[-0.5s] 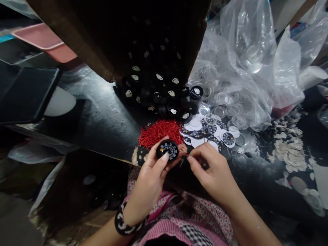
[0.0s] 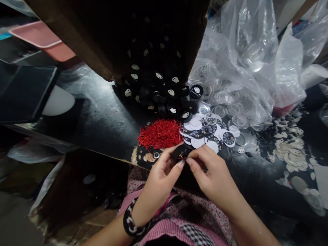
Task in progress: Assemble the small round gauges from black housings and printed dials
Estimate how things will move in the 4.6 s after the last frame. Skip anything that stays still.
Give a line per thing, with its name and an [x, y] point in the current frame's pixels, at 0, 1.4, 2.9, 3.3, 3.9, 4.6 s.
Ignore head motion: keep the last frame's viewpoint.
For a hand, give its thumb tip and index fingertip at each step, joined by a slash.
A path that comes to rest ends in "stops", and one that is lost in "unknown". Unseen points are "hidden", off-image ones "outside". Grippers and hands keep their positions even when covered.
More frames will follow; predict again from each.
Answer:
black gauge housing with dial: [180, 152] [189, 158] hidden hidden hidden hidden
black round gauge housing: hidden hidden hidden hidden [146, 133] [174, 151]
printed black dial disc: hidden hidden hidden hidden [216, 145] [186, 158]
left hand: [185, 160]/[183, 149] [183, 153]/[187, 149] [104, 194]/[98, 175] [116, 101]/[114, 92] [150, 138]/[145, 126] [168, 146]/[174, 137]
right hand: [190, 159]/[188, 164] [241, 138]/[244, 129] [177, 161]/[169, 163] [181, 168]/[169, 166] [213, 151]/[214, 139] [191, 152]/[189, 151]

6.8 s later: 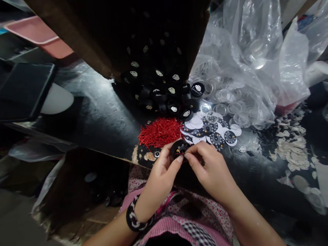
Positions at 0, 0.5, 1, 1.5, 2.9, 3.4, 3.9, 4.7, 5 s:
black round gauge housing: [179, 149] [180, 155] [181, 151] [181, 146] [157, 182] hidden hidden hidden hidden
black round gauge housing: hidden hidden hidden hidden hidden [147, 100] [148, 141] [182, 150] [185, 153]
printed black dial disc: hidden hidden hidden hidden hidden hidden [220, 139] [197, 157] [187, 155]
red gauge needle: [183, 154] [183, 151] [183, 149] [183, 147] hidden hidden hidden hidden hidden
left hand: [183, 155]/[183, 144] [181, 162]/[183, 151] [181, 157]/[181, 144] [178, 149]/[180, 139] [154, 182]/[158, 167] [145, 109]/[151, 100] [153, 142]/[150, 134] [176, 148]/[183, 143] [182, 155]/[184, 143]
right hand: [188, 154]/[187, 158] [189, 161]/[190, 170] [189, 156]/[186, 157] [204, 128]/[204, 123] [198, 147]/[195, 154] [193, 154]/[190, 161] [216, 141]/[220, 131] [202, 152]/[191, 144] [193, 152]/[193, 150]

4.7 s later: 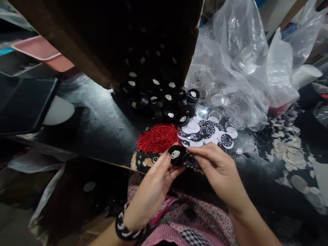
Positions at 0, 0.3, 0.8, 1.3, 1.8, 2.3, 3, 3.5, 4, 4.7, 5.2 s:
black round gauge housing: [177, 155] [180, 157] [181, 162] [153, 160] [153, 153] [161, 152] [175, 151] [174, 155] [176, 154] [181, 151] [179, 162]
printed black dial disc: [191, 161] [182, 160] [182, 164] [154, 160] [154, 153] [162, 152] [177, 153] [177, 154] [177, 154] [181, 151] hidden
red gauge needle: hidden hidden hidden hidden [179, 145] [175, 152] [178, 156] [177, 161] [178, 156] [180, 151] hidden
left hand: [171, 153]/[178, 148] [177, 160]/[179, 148] [183, 168]/[185, 155] [155, 161]/[156, 151] [153, 152]/[155, 143] [161, 153]/[163, 144] [177, 158]/[175, 149] [175, 161]/[175, 152] [170, 156]/[175, 147] [171, 148]/[181, 147] [187, 165]/[188, 152]
right hand: [196, 155]/[184, 149] [188, 156]/[188, 155] [188, 162]/[188, 157] [183, 154]/[180, 154] [180, 145]/[182, 147] [177, 155]/[178, 156] [182, 157]/[182, 162] [181, 162]/[185, 172] [182, 155]/[182, 158] [204, 133]/[199, 126] [182, 142]/[184, 155]

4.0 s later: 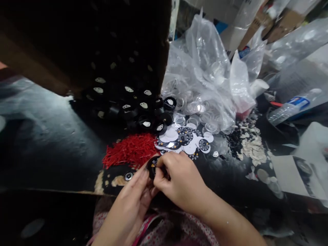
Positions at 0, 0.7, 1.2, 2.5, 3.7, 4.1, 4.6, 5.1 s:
black round gauge housing: [154, 167] [159, 163] [157, 175] hidden hidden hidden hidden hidden
black round gauge housing: hidden hidden hidden [68, 117] [155, 172] [158, 163] [161, 166] [160, 187]
printed black dial disc: hidden hidden hidden hidden [186, 145] [160, 165] [163, 167] [150, 167]
red gauge needle: [156, 169] [159, 163] hidden hidden hidden hidden hidden hidden
left hand: [148, 170]/[154, 159] [147, 161]/[160, 158] [166, 177]/[168, 162] [71, 105]/[71, 100] [141, 165]/[157, 155] [153, 163]/[158, 156] [157, 168]/[161, 156] [159, 198]/[164, 176]
right hand: [161, 167]/[160, 171] [182, 142]/[177, 134] [160, 154]/[163, 166] [158, 169]/[157, 178] [189, 145]/[187, 144] [169, 158]/[167, 159] [168, 160]/[174, 164] [166, 187]/[165, 178]

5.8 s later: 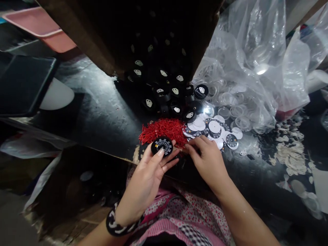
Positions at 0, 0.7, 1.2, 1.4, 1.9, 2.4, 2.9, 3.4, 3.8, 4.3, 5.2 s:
black round gauge housing: [162, 147] [174, 151] [185, 146] [185, 148] [185, 158] [185, 152] [187, 150] [189, 147] [188, 154] [190, 162] hidden
printed black dial disc: [163, 147] [174, 152] [187, 147] [186, 150] [186, 151] [186, 153] [188, 151] [190, 147] hidden hidden hidden
red gauge needle: [183, 146] [188, 154] [188, 153] [188, 155] [188, 154] [188, 153] [188, 152] [189, 147] hidden hidden hidden
left hand: [165, 148]/[167, 140] [174, 153]/[178, 146] [186, 152]/[185, 141] [186, 156]/[185, 146] [184, 167]/[188, 151] [185, 160]/[184, 145] [184, 152]/[183, 141] [181, 144]/[189, 143] [194, 159]/[194, 144] [198, 165]/[201, 150] [120, 127]/[126, 119]
right hand: [187, 145]/[187, 149] [191, 155]/[191, 156] [193, 155]/[190, 156] [192, 156]/[191, 160] [193, 164]/[194, 173] [192, 158]/[187, 156] [210, 141]/[206, 143] [221, 137]/[216, 126] [194, 141]/[192, 148] [192, 146]/[199, 157] [183, 159]/[183, 167]

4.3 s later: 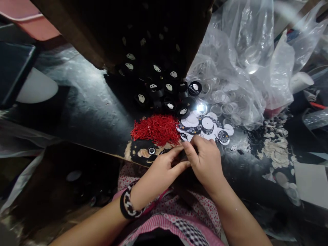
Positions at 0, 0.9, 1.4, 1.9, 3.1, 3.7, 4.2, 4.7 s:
black round gauge housing: [141, 99] [141, 99] [129, 119] [167, 143] [181, 156] [153, 154] [159, 145] [176, 146]
printed black dial disc: hidden hidden [210, 128] [193, 144] [182, 158] [154, 155] [159, 145] [177, 148]
left hand: [191, 160]/[193, 146] [111, 122]/[117, 114] [135, 116]/[133, 110] [159, 135]/[172, 133] [182, 161]/[184, 149] [154, 154]/[155, 148] [160, 144]/[161, 135] [178, 152]/[177, 142]
right hand: [185, 141]/[191, 152] [176, 153]/[175, 162] [205, 127]/[209, 119] [199, 141]/[194, 138] [188, 156]/[190, 152] [178, 146]/[179, 148] [181, 148]/[181, 152] [184, 151]/[183, 157]

